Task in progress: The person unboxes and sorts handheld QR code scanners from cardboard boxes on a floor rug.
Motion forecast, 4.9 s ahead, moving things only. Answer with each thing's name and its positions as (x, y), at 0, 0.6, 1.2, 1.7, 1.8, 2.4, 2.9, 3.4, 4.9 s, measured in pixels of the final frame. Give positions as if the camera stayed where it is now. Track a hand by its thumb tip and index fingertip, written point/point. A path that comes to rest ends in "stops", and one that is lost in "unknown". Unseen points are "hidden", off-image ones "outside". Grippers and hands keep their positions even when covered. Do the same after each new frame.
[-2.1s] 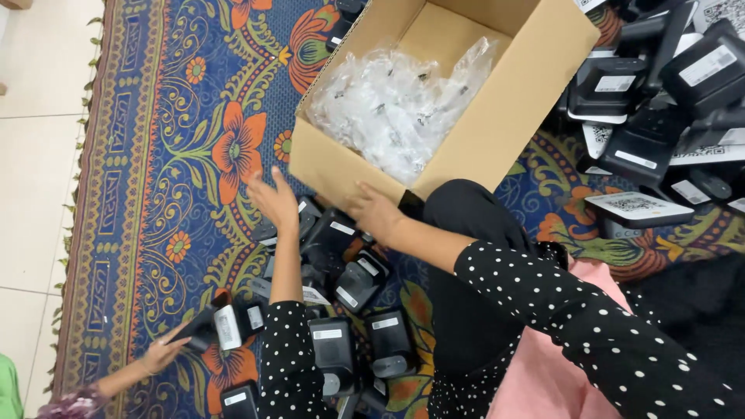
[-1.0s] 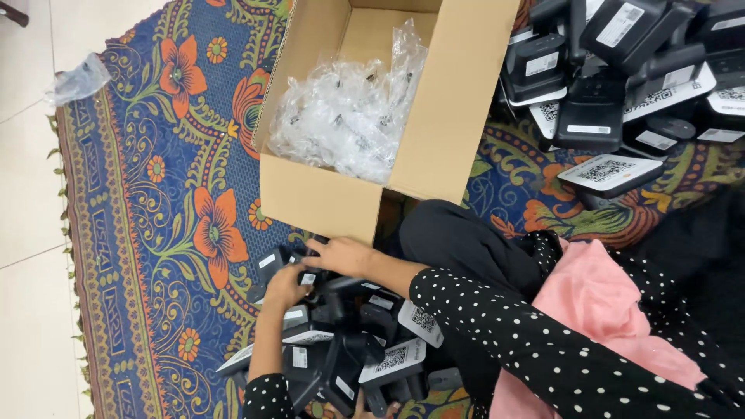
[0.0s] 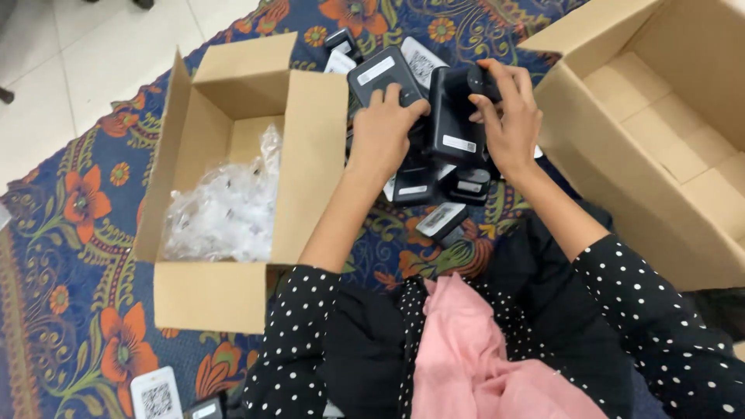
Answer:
black QR scanner with white label: (384, 81) (435, 78) hidden hidden hidden hidden hidden hidden hidden
black QR scanner with white label: (456, 113) (498, 95) hidden hidden hidden hidden hidden hidden hidden
black QR scanner with white label: hidden hidden hidden outside outside (180, 367) (364, 147) (404, 113) (350, 192)
black QR scanner with white label: hidden hidden (241, 382) (248, 398) (249, 401) (195, 348) (412, 123) (454, 88) hidden
black QR scanner with white label: (289, 394) (289, 394) (289, 394) (289, 394) (289, 394) (289, 394) (289, 394) (289, 394) (315, 416)
left hand: (400, 128)/(425, 108) (444, 115)/(458, 96) (231, 298)/(204, 280) outside/(242, 414) outside (188, 376)/(171, 371) (351, 144)/(342, 144) (388, 107)/(360, 103) outside/(292, 396)
right hand: (474, 96)/(483, 63) (467, 117)/(463, 79) (256, 299)/(232, 273) (289, 372)/(270, 367) (288, 371)/(271, 368) (244, 337)/(251, 321) (436, 132)/(440, 131) (458, 106)/(481, 82) (319, 414)/(294, 414)

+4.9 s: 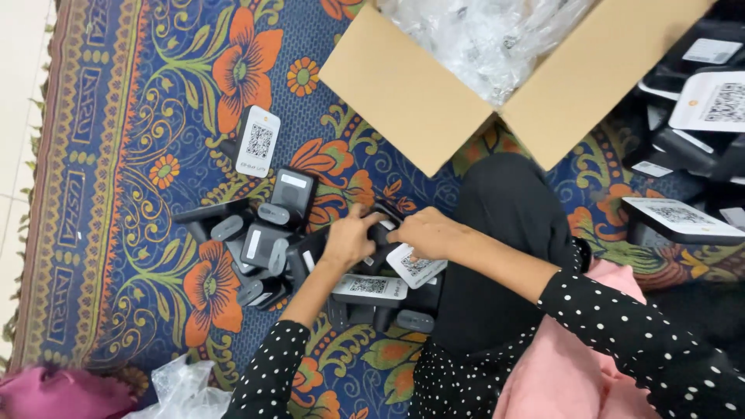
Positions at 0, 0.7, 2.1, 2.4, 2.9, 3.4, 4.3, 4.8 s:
black QR scanner with white label: (712, 102) hidden outside outside (687, 125) (656, 150) (572, 162) (572, 162)
black QR scanner with white label: (332, 250) outside (667, 218) stops
black QR scanner with white label: (416, 262) outside outside outside outside outside (729, 233) (729, 233)
left hand: (370, 242)/(387, 220) outside outside outside (671, 174)/(696, 159) (702, 165)/(727, 135) (490, 119)/(498, 77) (330, 247)/(329, 195)
right hand: (417, 262)/(392, 241) outside outside outside outside outside (514, 167)/(532, 135) (379, 300)/(358, 239)

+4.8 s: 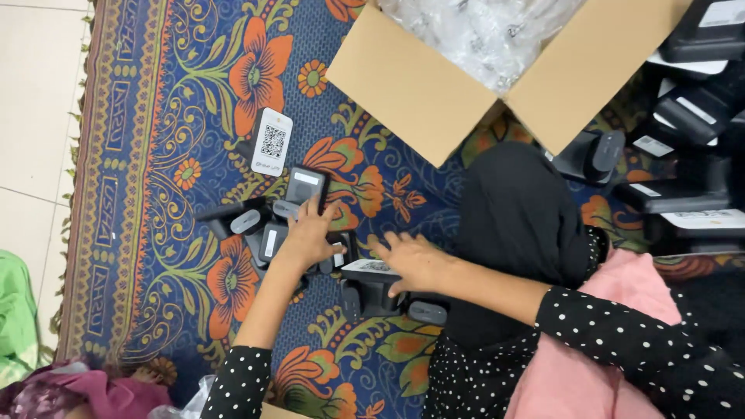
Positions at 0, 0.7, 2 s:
black QR scanner with white label: (338, 250) (326, 247) outside
black QR scanner with white label: (372, 283) (361, 285) outside
left hand: (345, 249)/(342, 199) (316, 278)/(335, 248) outside
right hand: (394, 297)/(371, 239) (364, 272)/(350, 251) outside

